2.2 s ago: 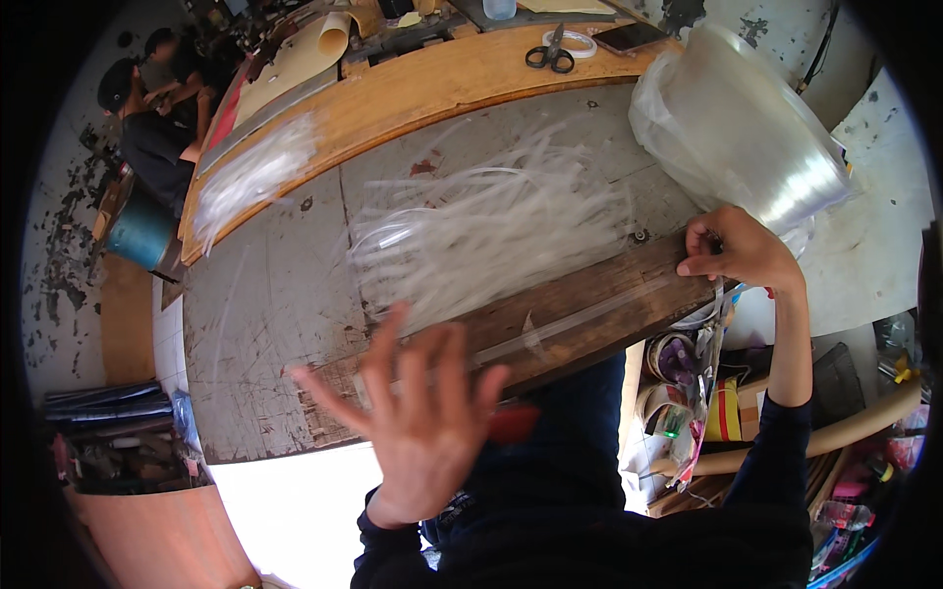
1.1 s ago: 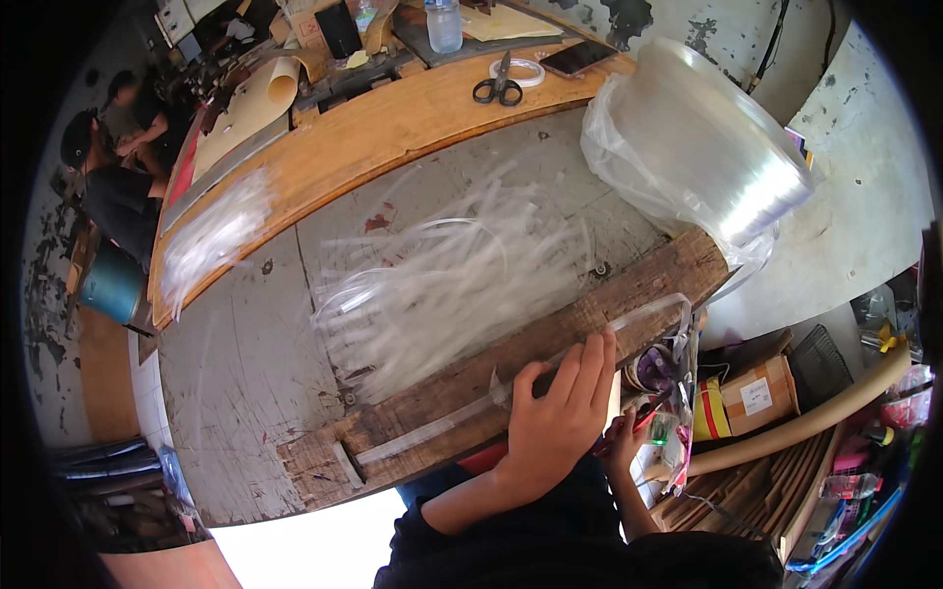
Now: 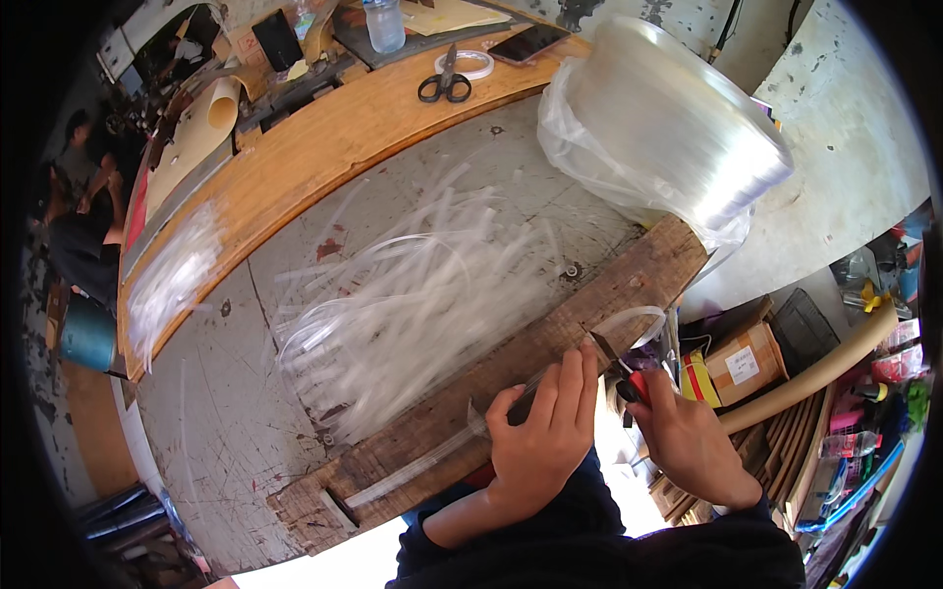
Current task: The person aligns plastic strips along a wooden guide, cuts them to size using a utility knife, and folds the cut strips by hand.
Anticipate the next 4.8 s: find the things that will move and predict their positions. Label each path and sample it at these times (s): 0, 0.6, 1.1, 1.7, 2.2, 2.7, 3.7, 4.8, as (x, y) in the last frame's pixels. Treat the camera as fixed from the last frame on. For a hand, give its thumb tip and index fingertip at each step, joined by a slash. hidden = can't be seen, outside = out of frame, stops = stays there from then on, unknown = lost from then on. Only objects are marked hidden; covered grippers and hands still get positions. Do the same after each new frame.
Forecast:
red and black utility knife: (626, 377) (623, 391) (635, 397) (616, 374) (728, 382) (695, 319) (738, 323) (466, 467)
clear plastic strip: (469, 434) (465, 446) (471, 447) (466, 449) (439, 462) (481, 184) hidden hidden
clear plastic strip: hidden hidden hidden hidden hidden hidden (571, 471) (427, 504)
left hand: (565, 382)/(579, 350) (573, 384)/(582, 356) (585, 380)/(592, 352) (578, 378)/(581, 348) (561, 424)/(585, 395) (502, 247)/(522, 189) (437, 554)/(436, 550) (399, 513)/(386, 517)
right hand: (631, 413)/(648, 389) (622, 425)/(646, 410) (627, 429)/(651, 406) (617, 410)/(637, 389) (735, 339)/(729, 350) (688, 299)/(683, 288) (730, 321)/(732, 317) (466, 502)/(454, 466)

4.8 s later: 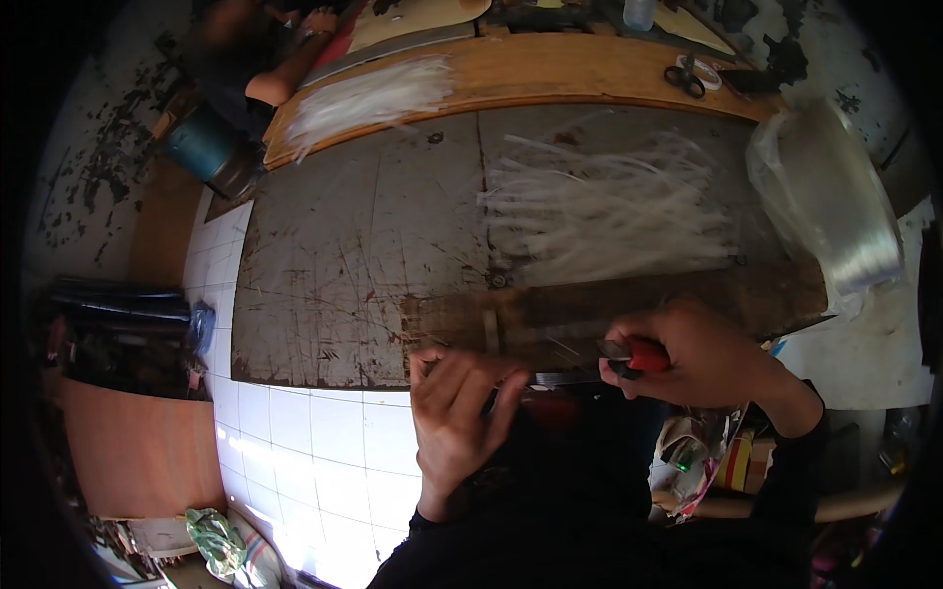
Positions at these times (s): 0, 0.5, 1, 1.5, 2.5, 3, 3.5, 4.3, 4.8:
red and black utility knife: (631, 355) (585, 300) (581, 321) (576, 323) (564, 324) (632, 306) (784, 295) (779, 290) (772, 291)
clear plastic strip: (572, 378) (542, 340) (545, 348) (534, 354) (536, 350) (574, 342) (634, 338) stops
left hand: (532, 380)/(521, 376) (467, 357)/(482, 347) (469, 364)/(486, 351) (465, 363)/(487, 351) (508, 377)/(504, 355) (532, 381)/(504, 354) (528, 382)/(486, 357) (529, 388)/(482, 355) (535, 381)/(483, 351)
right hand: (615, 388)/(615, 354) (558, 328)/(591, 332) (566, 349)/(575, 340) (558, 356)/(567, 345) (555, 350)/(572, 333) (611, 336)/(635, 331) (756, 320)/(770, 311) (756, 315)/(781, 302) (750, 314)/(775, 299)

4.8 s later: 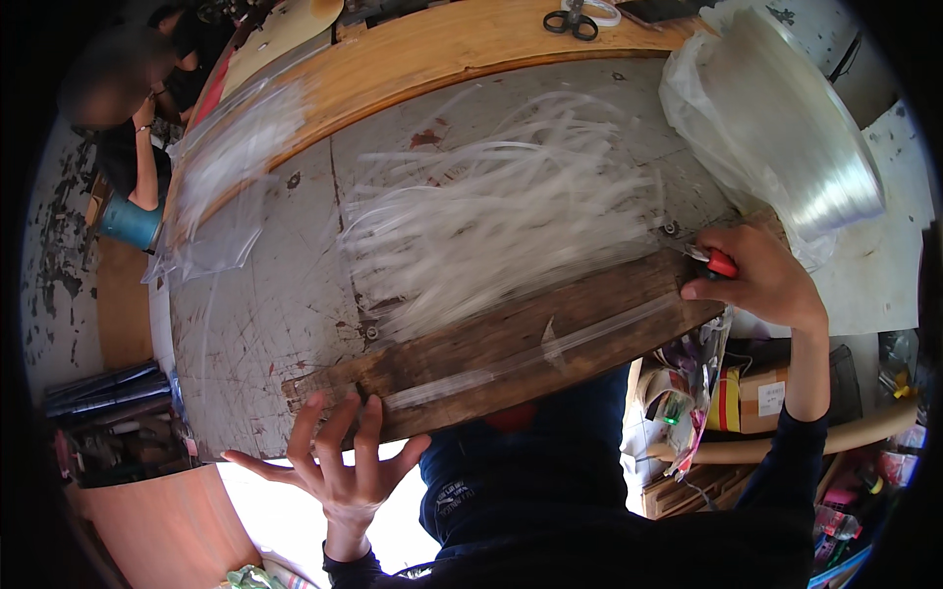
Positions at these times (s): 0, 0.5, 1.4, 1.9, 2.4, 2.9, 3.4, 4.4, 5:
red and black utility knife: (715, 261) (714, 261) (693, 347) (694, 351) (695, 351) (696, 351) (695, 367) (717, 339) (797, 398)
clear plastic strip: (528, 358) (525, 358) (523, 367) (523, 371) (522, 376) (520, 378) (517, 387) (508, 361) hidden
left hand: (433, 429)/(375, 407) (654, 348)/(660, 304) (641, 340)/(661, 308) (646, 345)/(665, 309) (644, 341)/(666, 311) (644, 334)/(661, 305) (656, 325)/(628, 293) (636, 315)/(659, 283) (633, 264)/(635, 234)
right hand: (689, 296)/(721, 269) (692, 294)/(724, 260) (683, 382)/(701, 352) (683, 385)/(702, 357) unknown

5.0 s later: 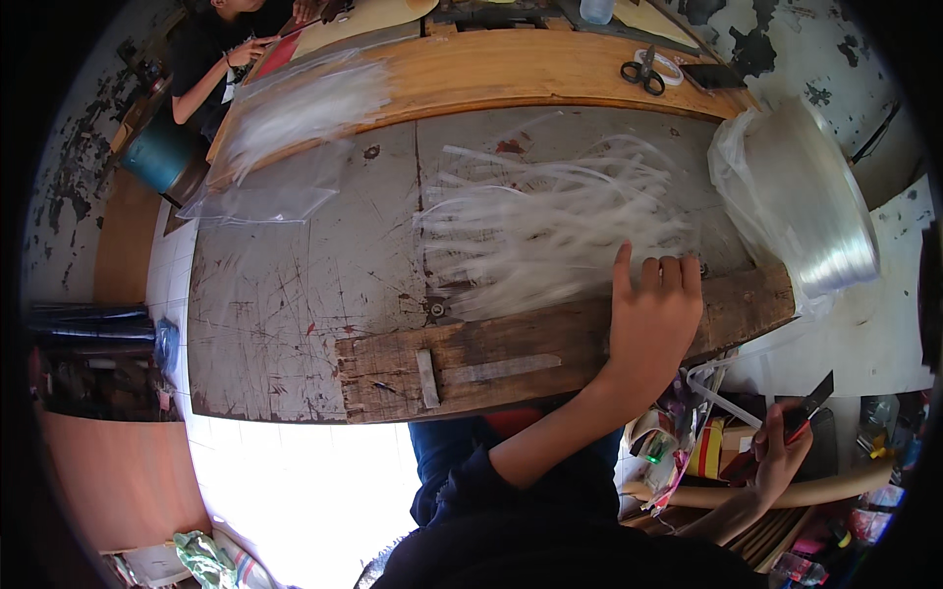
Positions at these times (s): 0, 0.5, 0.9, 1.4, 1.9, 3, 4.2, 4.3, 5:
red and black utility knife: (788, 424) (685, 388) (529, 336) (525, 338) (533, 341) (749, 283) (705, 380) (705, 380) (705, 395)
clear plastic strip: (729, 406) (587, 412) (492, 366) (489, 369) (501, 370) (579, 351) (558, 374) (558, 373) (558, 387)
left hand: (671, 290)/(676, 265) (507, 418)/(523, 408) (450, 404)/(452, 397) (447, 403)/(452, 400) (466, 410)/(461, 384) (452, 396)/(428, 387) (677, 362)/(688, 334) (678, 362)/(688, 334) (683, 349)/(691, 341)
right hand: (770, 403)/(770, 410) (642, 406)/(644, 383) (504, 371)/(538, 365) (506, 370)/(541, 356) (515, 374)/(545, 358) (731, 315)/(751, 310) (690, 404)/(707, 379) (690, 403)/(707, 379) (692, 407)/(703, 408)

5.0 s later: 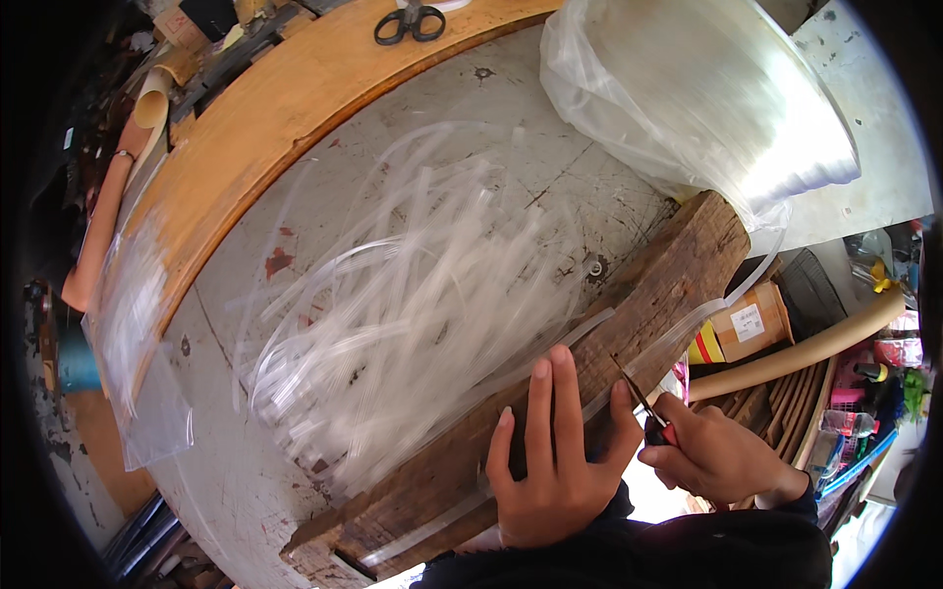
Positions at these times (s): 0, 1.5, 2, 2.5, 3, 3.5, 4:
red and black utility knife: (657, 423) (766, 297) (736, 268) (693, 427) (690, 401) (456, 497) (615, 500)
clear plastic strip: (474, 502) (414, 452) (413, 446) (413, 446) (413, 446) hidden hidden
clear plastic strip: hidden hidden hidden (645, 417) (515, 476) (517, 514) (512, 536)
left hand: (606, 396)/(613, 388) (554, 344)/(599, 282) (587, 455)/(600, 440) (643, 431)/(644, 388) (504, 520)/(500, 511) (497, 542)/(491, 529) (491, 554)/(477, 564)
right hand: (640, 456)/(661, 428) (760, 270)/(753, 261) (733, 234)/(727, 230) (672, 405)/(666, 387) (670, 407)/(676, 397) (450, 523)/(424, 497) (571, 517)/(552, 500)

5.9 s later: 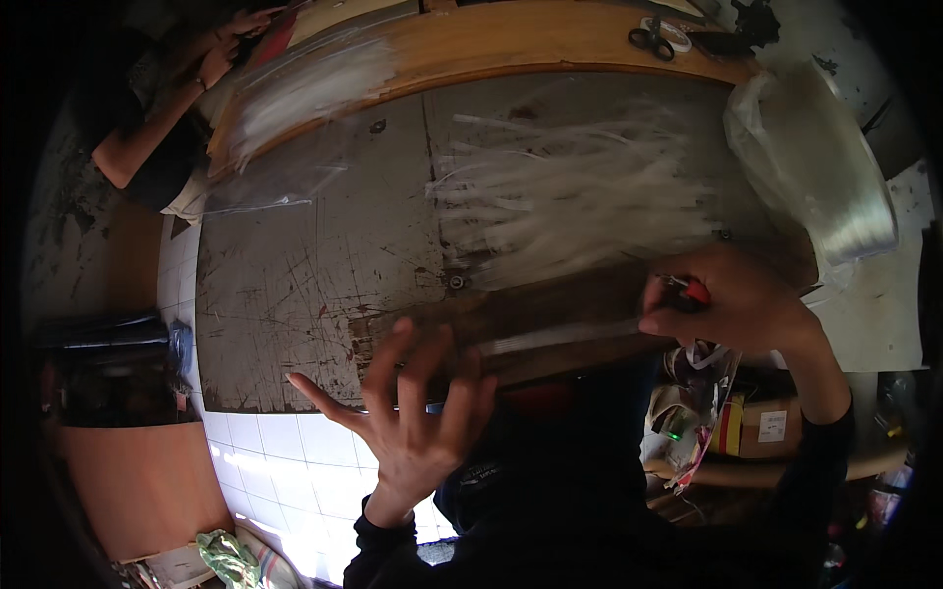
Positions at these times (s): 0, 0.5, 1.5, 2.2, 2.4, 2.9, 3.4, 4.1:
red and black utility knife: (688, 290) (769, 260) (790, 265) (737, 340) (735, 341) (731, 347) (736, 348) (765, 380)
clear plastic strip: (560, 336) (612, 321) (600, 324) (599, 335) (598, 335) (603, 339) (607, 347) (589, 307)
left hand: (471, 372)/(463, 373) (448, 367)/(447, 374) (706, 328)/(718, 295) (710, 331)/(719, 299) (708, 332)/(718, 302) (709, 323)/(716, 300) (717, 318)/(722, 308) (699, 283)/(722, 240)
right hand: (646, 321)/(667, 322) (743, 287)/(761, 284) (769, 278)/(787, 252) (734, 366)/(739, 338) (730, 368)/(738, 341) (724, 373)/(742, 362) (726, 374)/(745, 354) (747, 392)/(746, 391)

